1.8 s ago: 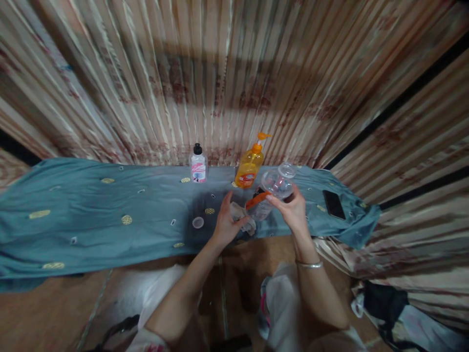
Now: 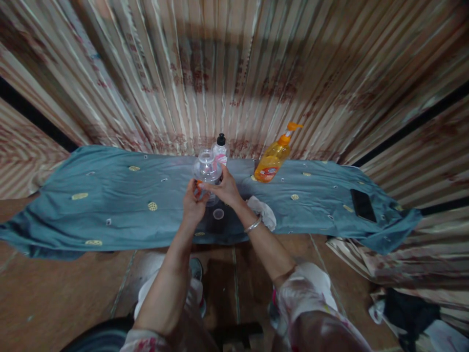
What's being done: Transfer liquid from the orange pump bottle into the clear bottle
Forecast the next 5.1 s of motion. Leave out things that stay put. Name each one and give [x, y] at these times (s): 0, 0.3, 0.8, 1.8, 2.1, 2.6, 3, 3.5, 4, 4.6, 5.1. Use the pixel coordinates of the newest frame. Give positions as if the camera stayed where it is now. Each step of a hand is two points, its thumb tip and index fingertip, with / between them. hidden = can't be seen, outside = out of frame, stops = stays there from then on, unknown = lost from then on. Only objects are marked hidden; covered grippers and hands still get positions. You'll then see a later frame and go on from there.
clear bottle with pink label: [221, 155] [221, 155] [221, 155] [261, 218] [272, 229] [278, 249] [281, 252] [275, 247] [272, 245] stops
black bottle cap: [221, 140] [221, 140] [221, 140] [279, 205] [299, 220] [309, 223] [315, 225] [308, 221] [303, 219] [304, 220] [307, 220]
left hand: [210, 192]/[200, 177] [212, 195]/[200, 177] [211, 190]/[183, 170] [267, 234]/[257, 206] [278, 245]/[273, 224] [291, 261]/[283, 242] [299, 264]/[288, 245] [293, 259]/[282, 241] [287, 256]/[278, 238] stops
right hand: [199, 185]/[213, 163] [199, 191]/[216, 162] [217, 161]/[237, 143] [267, 229]/[270, 205] [288, 224]/[285, 215] [301, 227]/[292, 223] [310, 231]/[302, 220] [307, 225]/[299, 220] [305, 221]/[296, 218] [300, 224]/[293, 218] [299, 223]/[295, 219]

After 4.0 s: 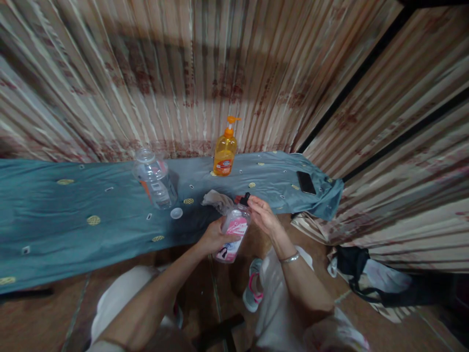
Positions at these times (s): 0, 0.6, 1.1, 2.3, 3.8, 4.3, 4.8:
clear bottle with pink label: [232, 234] [231, 235] [231, 235] [223, 239] [192, 229] [178, 218] [174, 215]
black bottle cap: [245, 199] [245, 200] [245, 199] [235, 199] hidden [200, 214] [198, 214]
left hand: [241, 238]/[235, 224] [241, 238]/[235, 226] [239, 238]/[234, 226] [233, 242]/[227, 231] [202, 232]/[197, 222] [189, 222]/[179, 213] [185, 218]/[175, 208]
right hand: [248, 202]/[244, 202] [244, 205]/[242, 202] [244, 205]/[243, 203] [236, 203]/[235, 202] [201, 217]/[202, 211] [194, 218]/[193, 212] [215, 207]/[215, 195]

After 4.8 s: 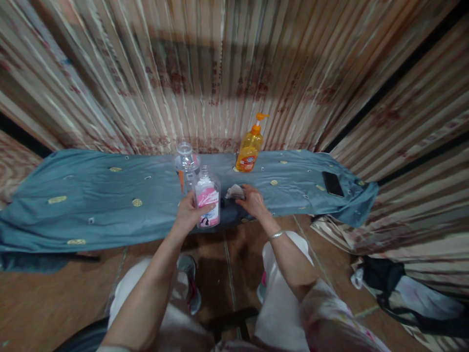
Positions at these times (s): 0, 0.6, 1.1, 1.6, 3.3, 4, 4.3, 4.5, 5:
clear bottle with orange handle: [188, 168] [188, 168] [188, 168] [188, 168] [189, 157] [227, 184] [229, 175] [226, 172] [214, 163]
clear bottle with pink label: [208, 200] [210, 199] [216, 197] [226, 194] [254, 173] [251, 103] [246, 92] [244, 91] [290, 115]
small grey-white cloth: [237, 193] [239, 198] [240, 198] [247, 195] stops
left hand: [216, 204]/[206, 196] [217, 204]/[207, 196] [223, 203]/[214, 195] [233, 197]/[226, 186] [207, 182]/[191, 169] [234, 196]/[221, 178] [228, 187]/[226, 182] [223, 186]/[221, 176] [198, 177]/[209, 176]
right hand: [238, 200]/[239, 188] [251, 201]/[245, 187] [237, 203]/[234, 191] [226, 210]/[226, 194] [249, 181]/[253, 175] [245, 131]/[242, 119] [238, 114]/[237, 111] [240, 108]/[237, 106] [285, 129]/[278, 129]

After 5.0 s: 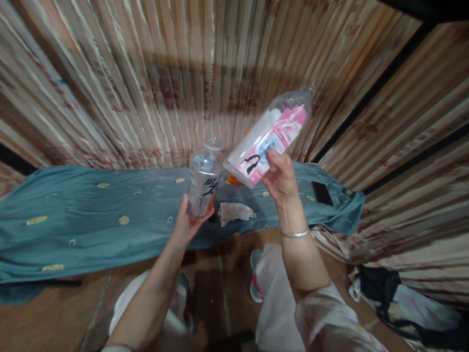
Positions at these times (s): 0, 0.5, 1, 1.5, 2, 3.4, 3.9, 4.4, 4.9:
clear bottle with orange handle: [204, 179] [203, 186] [201, 191] [198, 191] [189, 190] [201, 187] [199, 188] [199, 187] [193, 186]
clear bottle with pink label: [270, 139] [242, 190] [238, 195] [235, 194] stops
left hand: [188, 193]/[199, 192] [183, 194]/[193, 193] [177, 193]/[183, 194] [179, 189]/[180, 189] [172, 187]/[167, 184] [179, 189]/[187, 191] [179, 189]/[183, 188] [181, 188]/[183, 185] [173, 187]/[173, 184]
right hand: [265, 152]/[260, 149] [237, 203]/[241, 192] [236, 208]/[241, 195] [232, 207]/[238, 193] stops

